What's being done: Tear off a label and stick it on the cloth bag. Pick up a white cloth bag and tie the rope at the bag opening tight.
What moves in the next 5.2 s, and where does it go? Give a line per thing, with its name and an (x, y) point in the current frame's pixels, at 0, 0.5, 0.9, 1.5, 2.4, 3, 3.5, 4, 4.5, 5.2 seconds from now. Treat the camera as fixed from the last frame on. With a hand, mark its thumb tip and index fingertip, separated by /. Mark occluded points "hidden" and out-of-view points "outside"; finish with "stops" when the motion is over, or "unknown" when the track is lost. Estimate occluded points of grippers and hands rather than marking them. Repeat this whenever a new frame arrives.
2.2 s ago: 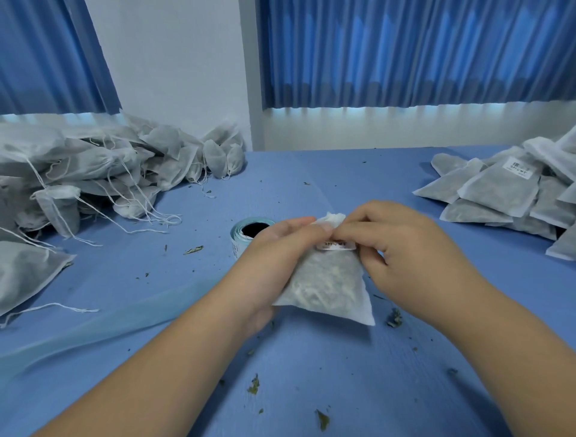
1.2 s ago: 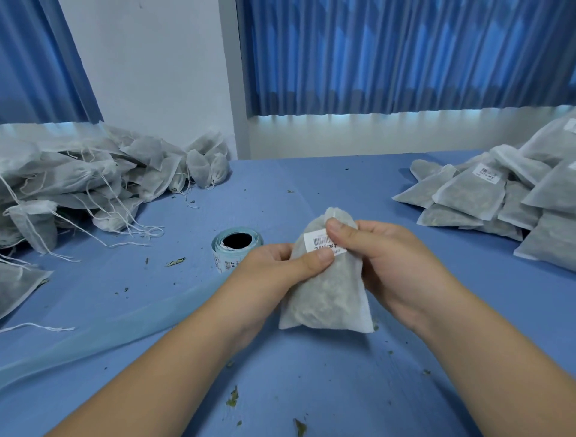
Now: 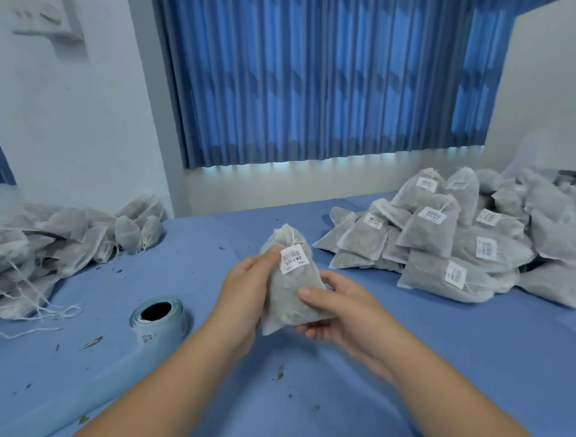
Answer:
white cloth bag: (292, 281) (463, 208) hidden hidden hidden hidden hidden hidden hidden hidden
white cloth bag: outside outside outside outside outside outside outside (175, 264) (203, 302) (204, 357)
label roll with blue backing strip: (157, 323) (157, 323) (157, 323) (153, 323) (146, 324) (142, 324) (142, 317) stops
white barcode label: (293, 259) (476, 185) hidden hidden hidden hidden hidden hidden hidden hidden
left hand: (276, 249)/(290, 261) (423, 210)/(431, 218) (388, 218)/(393, 221) (190, 285)/(200, 278) outside outside (47, 271)/(55, 265) (215, 257)/(221, 262) (226, 278)/(220, 259) (239, 287)/(230, 309)
right hand: (295, 293)/(293, 285) (480, 215)/(481, 215) (447, 231)/(444, 233) (248, 277)/(242, 274) (136, 333)/(120, 313) (129, 341)/(112, 325) (125, 302)/(113, 288) (226, 276)/(215, 295) (236, 299)/(234, 311) (254, 274)/(250, 285)

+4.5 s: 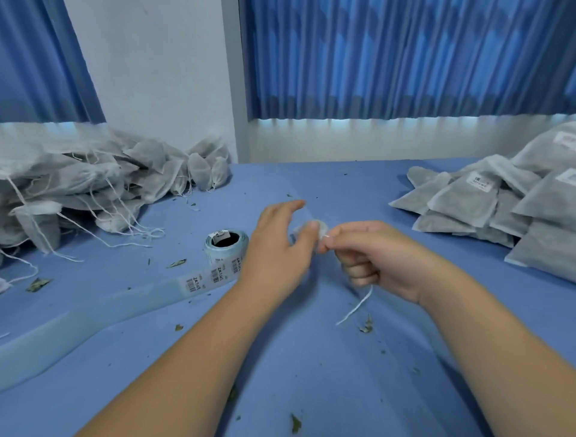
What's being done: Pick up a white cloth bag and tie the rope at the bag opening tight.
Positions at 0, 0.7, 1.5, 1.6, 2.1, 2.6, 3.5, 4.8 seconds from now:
white cloth bag: (311, 234) (325, 289) (283, 299) (292, 304) (291, 283) (260, 297) (269, 304) (280, 302)
left hand: (311, 220)/(304, 200) (343, 226)/(333, 248) (330, 221)/(329, 244) (332, 219)/(340, 239) (326, 211)/(338, 232) (329, 243)/(323, 263) (311, 243)/(306, 254) (322, 242)/(319, 252)
right hand: (325, 243)/(323, 254) (353, 217)/(351, 228) (344, 204)/(347, 216) (342, 209)/(341, 222) (329, 226)/(334, 247) (332, 232)/(340, 248) (315, 248)/(315, 256) (328, 246)/(333, 243)

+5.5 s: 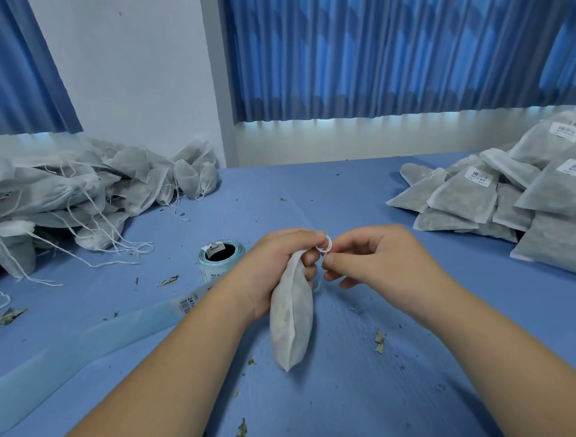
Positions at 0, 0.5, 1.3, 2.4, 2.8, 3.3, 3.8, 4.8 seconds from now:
left hand: (328, 240)/(324, 253) (327, 237)/(327, 249) (327, 237)/(326, 248) (337, 241)/(338, 252) (336, 243)/(337, 257) (335, 242)/(339, 255) (331, 241)/(331, 252) (335, 242)/(334, 258)
right hand: (325, 261)/(320, 260) (329, 257)/(325, 259) (343, 245)/(336, 249) (340, 246)/(337, 257) (342, 247)/(340, 256) (339, 246)/(340, 257) (334, 244)/(335, 257) (343, 246)/(342, 255)

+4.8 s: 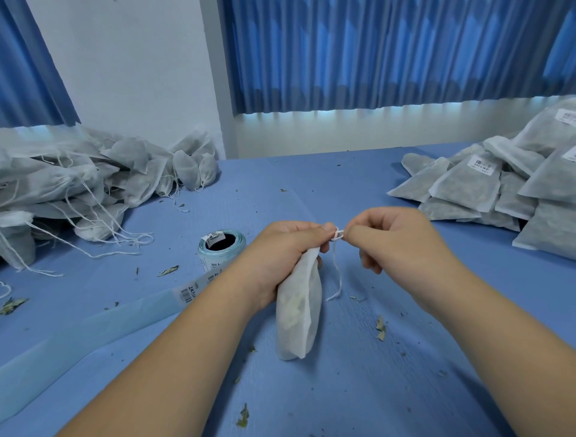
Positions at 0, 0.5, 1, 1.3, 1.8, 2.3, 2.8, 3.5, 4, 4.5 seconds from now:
white cloth bag: (299, 306) (291, 312) (301, 304) (304, 305) (308, 310) (299, 300) (301, 304) (310, 299) (318, 303) (361, 315)
left hand: (337, 231)/(336, 246) (340, 239)/(337, 256) (331, 231)/(329, 246) (333, 230)/(331, 245) (344, 233)/(343, 245) (327, 221)/(332, 236) (334, 224)/(338, 239) (325, 216)/(329, 232) (331, 220)/(331, 238) (383, 274)/(380, 285)
right hand: (344, 234)/(343, 243) (342, 246)/(341, 253) (341, 231)/(341, 244) (334, 238)/(333, 250) (340, 239)/(340, 254) (364, 221)/(365, 228) (364, 212)/(380, 215) (374, 214)/(383, 225) (367, 222)/(401, 222) (422, 182)/(438, 193)

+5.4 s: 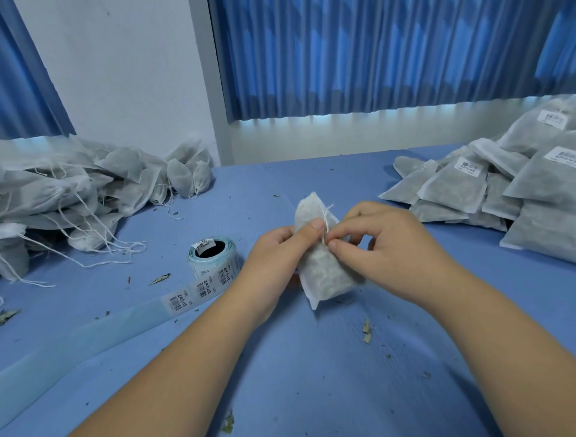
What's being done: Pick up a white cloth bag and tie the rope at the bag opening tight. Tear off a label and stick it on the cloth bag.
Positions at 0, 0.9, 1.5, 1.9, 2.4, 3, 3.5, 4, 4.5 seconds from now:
white cloth bag: (322, 254) (132, 314) (130, 329) (133, 331) (135, 332) (137, 333) (137, 335) (138, 331) (113, 335)
white barcode label: (177, 303) hidden hidden hidden hidden hidden hidden hidden (185, 314)
left hand: (321, 223)/(324, 241) (101, 287)/(107, 320) (98, 308)/(100, 333) (103, 310)/(111, 330) (107, 311)/(117, 328) (111, 312)/(122, 327) (113, 313)/(126, 328) (107, 313)/(114, 331) (80, 316)/(85, 343)
right hand: (327, 244)/(320, 246) (253, 279)/(240, 282) (177, 314)/(172, 307) (171, 311)/(179, 313) (172, 320)/(169, 321) (176, 319)/(172, 324) (179, 320)/(168, 328) (199, 310)/(164, 305) (204, 313)/(192, 297)

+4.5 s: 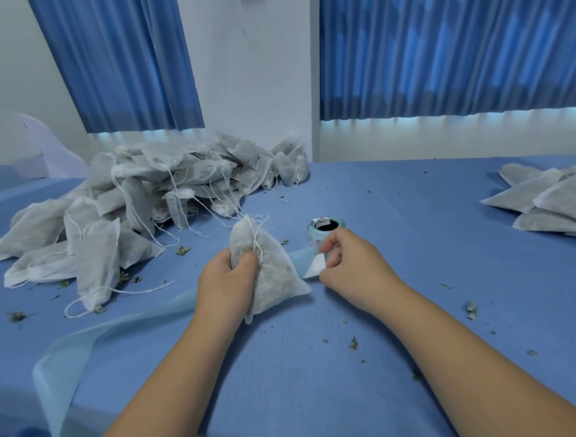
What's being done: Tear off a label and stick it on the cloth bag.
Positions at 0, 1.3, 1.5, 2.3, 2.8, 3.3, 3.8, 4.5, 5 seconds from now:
white cloth bag: (265, 270) (396, 267) (402, 272) (393, 269) (386, 265) (386, 247) (395, 259) (374, 244) (548, 210)
white barcode label: (316, 266) (417, 203) (405, 211) (398, 237) (399, 244) (389, 231) (396, 242) (379, 226) (556, 191)
left hand: (248, 253)/(249, 272) (397, 236)/(397, 248) (402, 247)/(407, 250) (396, 247)/(406, 245) (387, 231)/(401, 241) (380, 229)/(393, 226) (394, 231)/(401, 244) (372, 213)/(377, 230) (516, 204)/(517, 200)
right hand: (326, 269)/(323, 254) (416, 226)/(411, 206) (410, 232)/(406, 215) (418, 237)/(402, 234) (420, 248)/(388, 241) (385, 239)/(404, 232) (397, 231)/(404, 245) (375, 261)/(377, 251) (554, 227)/(542, 227)

